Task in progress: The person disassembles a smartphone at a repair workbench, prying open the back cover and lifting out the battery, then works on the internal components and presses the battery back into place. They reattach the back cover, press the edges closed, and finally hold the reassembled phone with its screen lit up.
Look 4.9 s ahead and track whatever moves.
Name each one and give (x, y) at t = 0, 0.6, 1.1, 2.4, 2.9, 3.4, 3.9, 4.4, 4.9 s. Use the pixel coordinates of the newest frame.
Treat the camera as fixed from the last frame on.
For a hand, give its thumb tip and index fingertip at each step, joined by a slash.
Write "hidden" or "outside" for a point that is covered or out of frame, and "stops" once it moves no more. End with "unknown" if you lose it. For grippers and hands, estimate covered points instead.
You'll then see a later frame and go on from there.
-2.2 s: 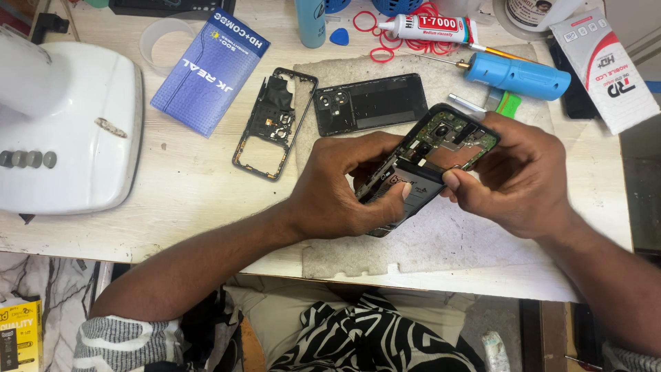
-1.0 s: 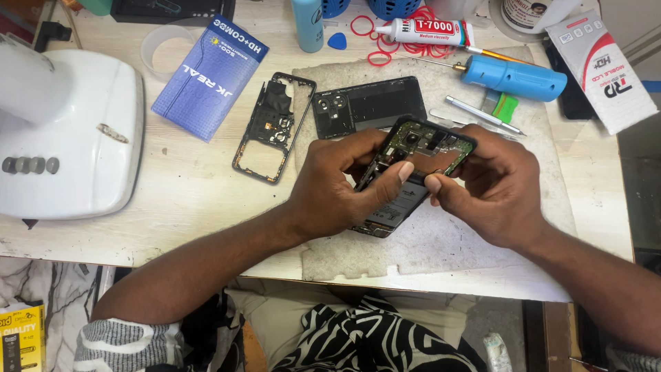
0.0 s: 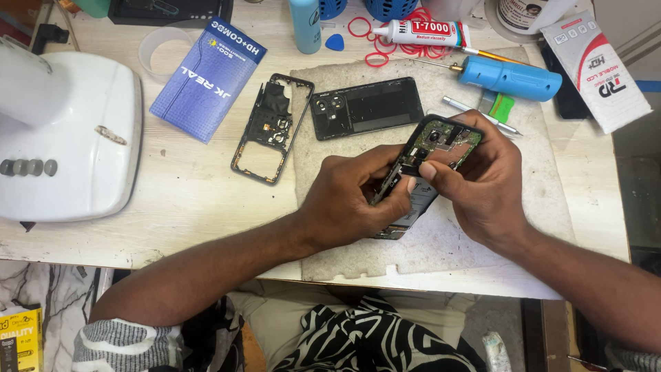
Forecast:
black smartphone with open back: (423, 176) (426, 174) (421, 172) (424, 180) (426, 183) (425, 183) (430, 186) (433, 188) (426, 185)
left hand: (409, 189)/(412, 151) (413, 190)/(417, 146) (405, 182)/(411, 146) (413, 186)/(412, 156) (415, 191)/(416, 159) (411, 189)/(411, 167) (412, 198)/(419, 168) (414, 208)/(424, 170) (410, 193)/(416, 163)
right hand: (430, 169)/(442, 138) (445, 170)/(449, 127) (453, 170)/(446, 144) (428, 176)/(442, 142) (425, 179)/(439, 153) (427, 180)/(434, 152) (435, 183)/(440, 165) (435, 189)/(444, 173) (437, 185)/(441, 173)

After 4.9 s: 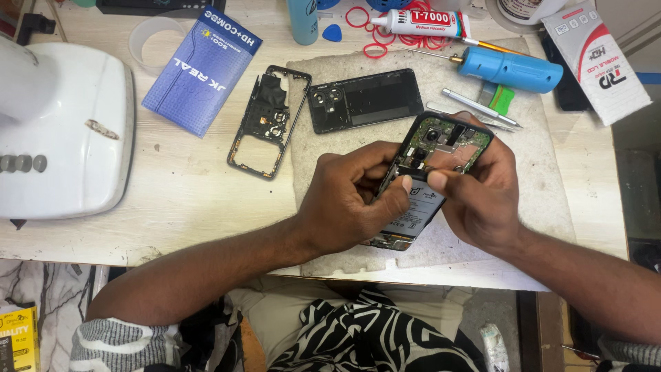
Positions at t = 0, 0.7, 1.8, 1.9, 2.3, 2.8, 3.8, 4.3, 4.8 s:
black smartphone with open back: (426, 179) (415, 179) (429, 183) (425, 180) (416, 164) (395, 129) (383, 135) (381, 140) (381, 142)
left hand: (410, 187)/(416, 157) (406, 177)/(402, 167) (411, 196)/(418, 164) (409, 194)/(418, 158) (402, 170)/(408, 140) (388, 136)/(385, 106) (373, 125)/(387, 95) (375, 127)/(389, 100) (377, 132)/(392, 101)
right hand: (437, 179)/(441, 167) (418, 180)/(419, 151) (427, 179)/(435, 157) (437, 176)/(435, 159) (447, 161)/(431, 142) (414, 154)/(404, 123) (423, 155)/(418, 145) (406, 165)/(406, 157) (404, 166)/(405, 159)

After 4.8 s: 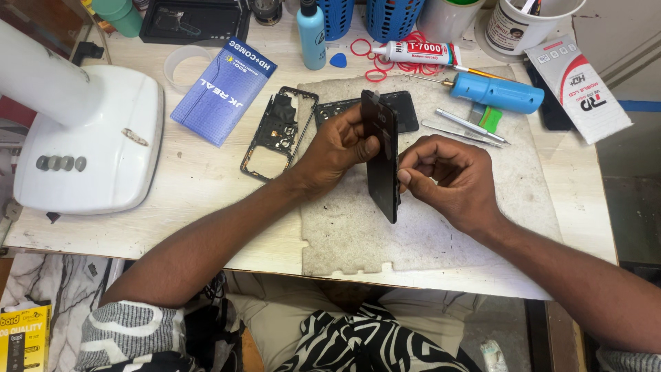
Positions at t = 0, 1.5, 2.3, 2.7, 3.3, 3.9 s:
black smartphone with open back: (381, 156) (384, 156) (386, 156) (386, 156) (394, 148) (394, 134)
left hand: (377, 146)/(392, 120) (382, 147)/(394, 120) (384, 147)/(395, 121) (384, 146)/(396, 120) (391, 142)/(388, 113) (367, 101)/(381, 109)
right hand: (403, 178)/(404, 172) (403, 178)/(406, 172) (405, 178)/(410, 173) (406, 178)/(410, 171) (416, 154)/(414, 141) (425, 118)/(410, 119)

